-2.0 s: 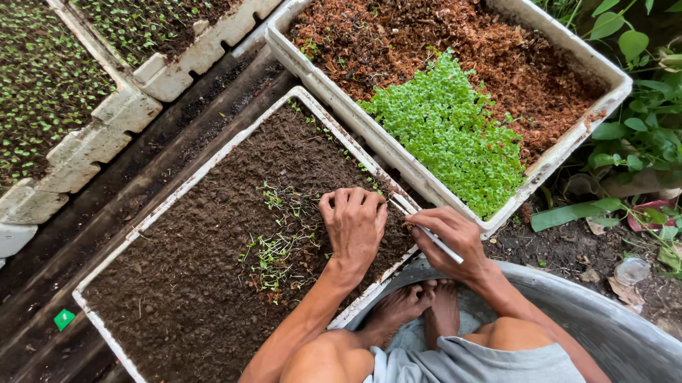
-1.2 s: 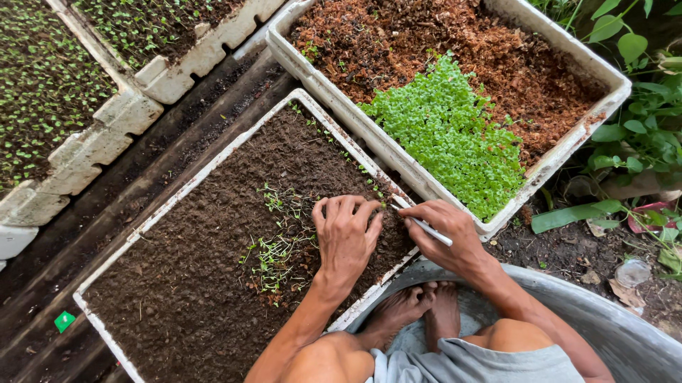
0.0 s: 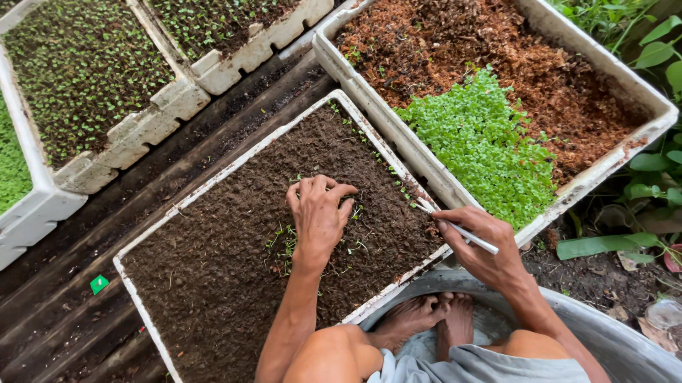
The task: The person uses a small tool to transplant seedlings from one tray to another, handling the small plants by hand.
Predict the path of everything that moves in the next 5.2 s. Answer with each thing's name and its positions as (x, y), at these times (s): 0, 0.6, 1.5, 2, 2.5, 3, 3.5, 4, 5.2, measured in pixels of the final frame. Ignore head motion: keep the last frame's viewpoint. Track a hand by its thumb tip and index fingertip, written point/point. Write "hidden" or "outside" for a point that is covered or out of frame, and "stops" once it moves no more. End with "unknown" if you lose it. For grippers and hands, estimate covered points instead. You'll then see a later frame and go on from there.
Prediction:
thin white pen-like planting tool: (462, 232) (474, 229) (434, 210) (476, 229) (462, 248) (459, 239) (461, 236) (478, 236) (437, 220)
left hand: (349, 201)/(352, 193) (385, 207)/(385, 190) (396, 209)/(399, 207) (415, 214)/(415, 213) (419, 215)/(420, 212) (414, 216)/(416, 210) (415, 227)/(417, 220) (347, 201)/(350, 190) (397, 223)/(398, 220)
right hand: (440, 224)/(433, 215) (453, 219)/(447, 211) (426, 213)/(427, 209) (450, 222)/(447, 212) (446, 237)/(439, 230) (444, 231)/(438, 224) (442, 232)/(437, 223) (454, 226)/(448, 217) (428, 220)/(429, 216)

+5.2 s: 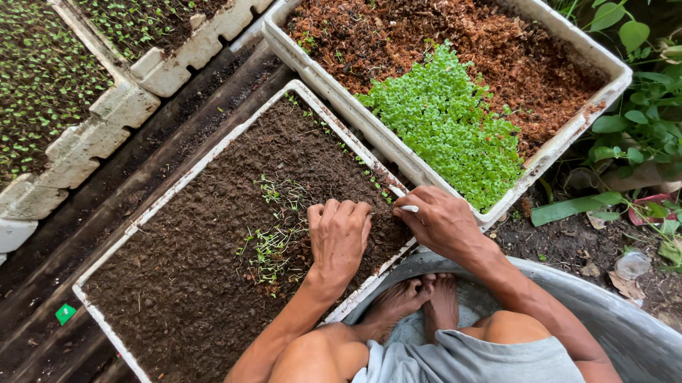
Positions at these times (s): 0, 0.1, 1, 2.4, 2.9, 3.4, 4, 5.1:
thin white pen-like planting tool: (407, 209) (411, 210) (435, 244) (456, 232) (458, 232) (457, 230) (452, 215) (464, 235)
tiny green seedling: hidden hidden hidden hidden (344, 202) (370, 224) stops
left hand: (367, 216)/(368, 212) (372, 215)/(372, 211) (393, 210)/(387, 208) (331, 210)/(329, 195) (341, 202)/(348, 188) (329, 208)/(340, 200) (323, 216)/(331, 208) (402, 222)/(396, 223)
right hand: (398, 209)/(398, 205) (401, 210)/(400, 206) (419, 234)/(414, 230) (430, 224)/(422, 214) (433, 220)/(423, 213) (434, 221)/(425, 214) (431, 217)/(427, 210) (436, 228)/(430, 221)

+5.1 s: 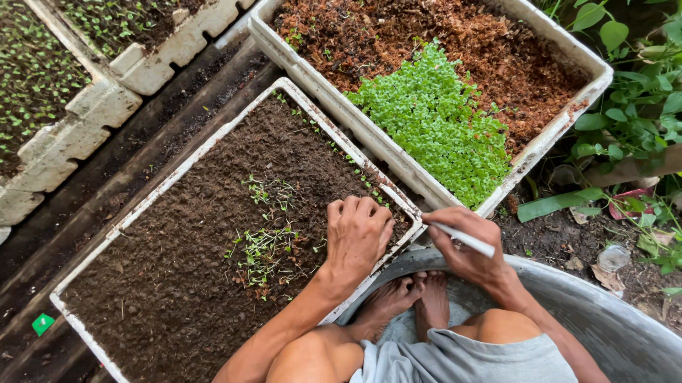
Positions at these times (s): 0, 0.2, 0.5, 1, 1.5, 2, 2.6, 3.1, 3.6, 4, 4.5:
thin white pen-like planting tool: (455, 233) (446, 250) (442, 247) (433, 239) (426, 239) (445, 234) (437, 221) (410, 223) (455, 250) (447, 253) (441, 243)
left hand: (393, 221)/(387, 221) (391, 219)/(386, 220) (388, 221)/(383, 218) (386, 218)/(384, 215) (393, 233)/(396, 222) (324, 204)/(331, 198) (363, 226)/(362, 222) (344, 222)/(344, 217) (394, 225)/(392, 222) (394, 224)/(393, 221) (392, 224)/(392, 215)
right hand: (427, 226)/(421, 220) (425, 238)/(420, 232) (425, 237)/(421, 231) (416, 230)/(410, 227) (413, 234)/(407, 230) (418, 227)/(416, 218) (423, 220)/(419, 214) (403, 221)/(402, 218) (434, 240)/(430, 230) (431, 246)/(425, 240) (424, 236)/(420, 234)

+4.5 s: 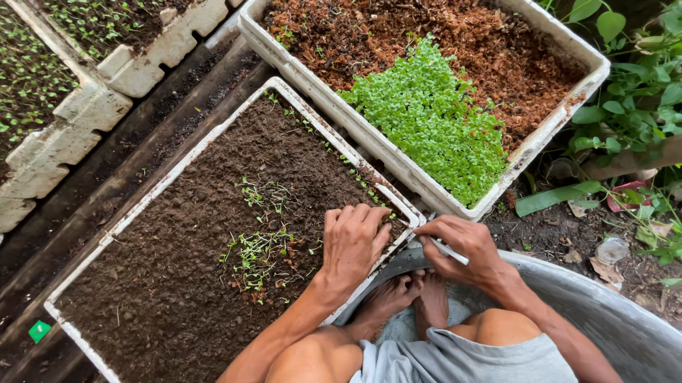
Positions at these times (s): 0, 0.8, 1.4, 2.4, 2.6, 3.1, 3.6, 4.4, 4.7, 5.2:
thin white pen-like planting tool: (438, 243) (446, 243) (448, 241) (417, 231) (437, 229) (449, 259) (442, 248) (445, 226) (454, 209) (430, 216)
left hand: (389, 224)/(389, 215) (379, 226)/(382, 214) (280, 189)/(286, 189) (382, 227)/(380, 224) (390, 231)/(388, 227) (396, 228)/(393, 226) (397, 232)/(395, 220) (390, 236)/(391, 231) stops
right hand: (421, 236)/(417, 234) (425, 240)/(419, 238) (425, 234)/(417, 232) (407, 230)/(405, 225) (417, 229)/(416, 225) (435, 255)/(429, 251) (427, 242)/(421, 241) (427, 229)/(422, 233) (433, 215)/(428, 216) (412, 220)/(413, 221)

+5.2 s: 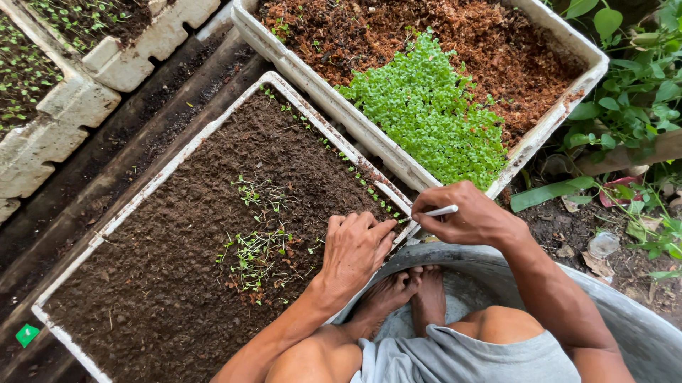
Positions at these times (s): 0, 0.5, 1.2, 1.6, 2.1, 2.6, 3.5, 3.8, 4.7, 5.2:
thin white pen-like planting tool: (432, 213) (437, 220) (351, 163) (333, 142) (256, 71) (242, 79) (266, 113) (265, 115) (265, 108) (280, 94)
left hand: (394, 235)/(395, 226) (391, 240)/(389, 229) (235, 182)/(238, 180) (226, 180)/(226, 174) (223, 114)/(221, 109) (231, 99)/(230, 94) (243, 100)/(242, 99) (244, 99)/(242, 96) (235, 113)/(243, 104) (223, 168)/(224, 164)
right hand: (414, 217)/(414, 218) (417, 229)/(416, 230) (332, 170)/(330, 170) (320, 154)/(314, 144) (245, 82)/(248, 74) (241, 83)/(245, 84) (255, 115)/(247, 104) (254, 116)/(249, 107) (254, 107)/(248, 100) (270, 102)/(264, 92)

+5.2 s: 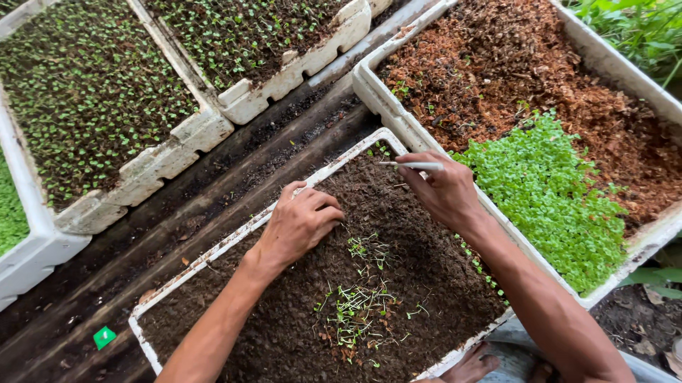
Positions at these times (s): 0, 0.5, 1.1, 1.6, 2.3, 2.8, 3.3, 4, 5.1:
thin white pen-like planting tool: (416, 165) (395, 144) (382, 149) (429, 155) (407, 189) (405, 184) (397, 171) (438, 204) (436, 179)
left hand: (336, 220)/(338, 217) (339, 218)/(337, 214) (340, 215)/(339, 212) (363, 173)/(361, 170) (371, 164)/(368, 163) (365, 163)/(367, 162) (369, 179)/(373, 173) (347, 240)/(349, 235) (355, 196)/(352, 194)
right hand: (404, 171)/(399, 161) (382, 156)/(384, 153) (378, 157)/(378, 157) (413, 160)/(408, 159) (397, 188)/(390, 178) (394, 182)/(392, 175) (384, 169)/(382, 168) (421, 201)/(414, 190) (421, 179)/(416, 170)

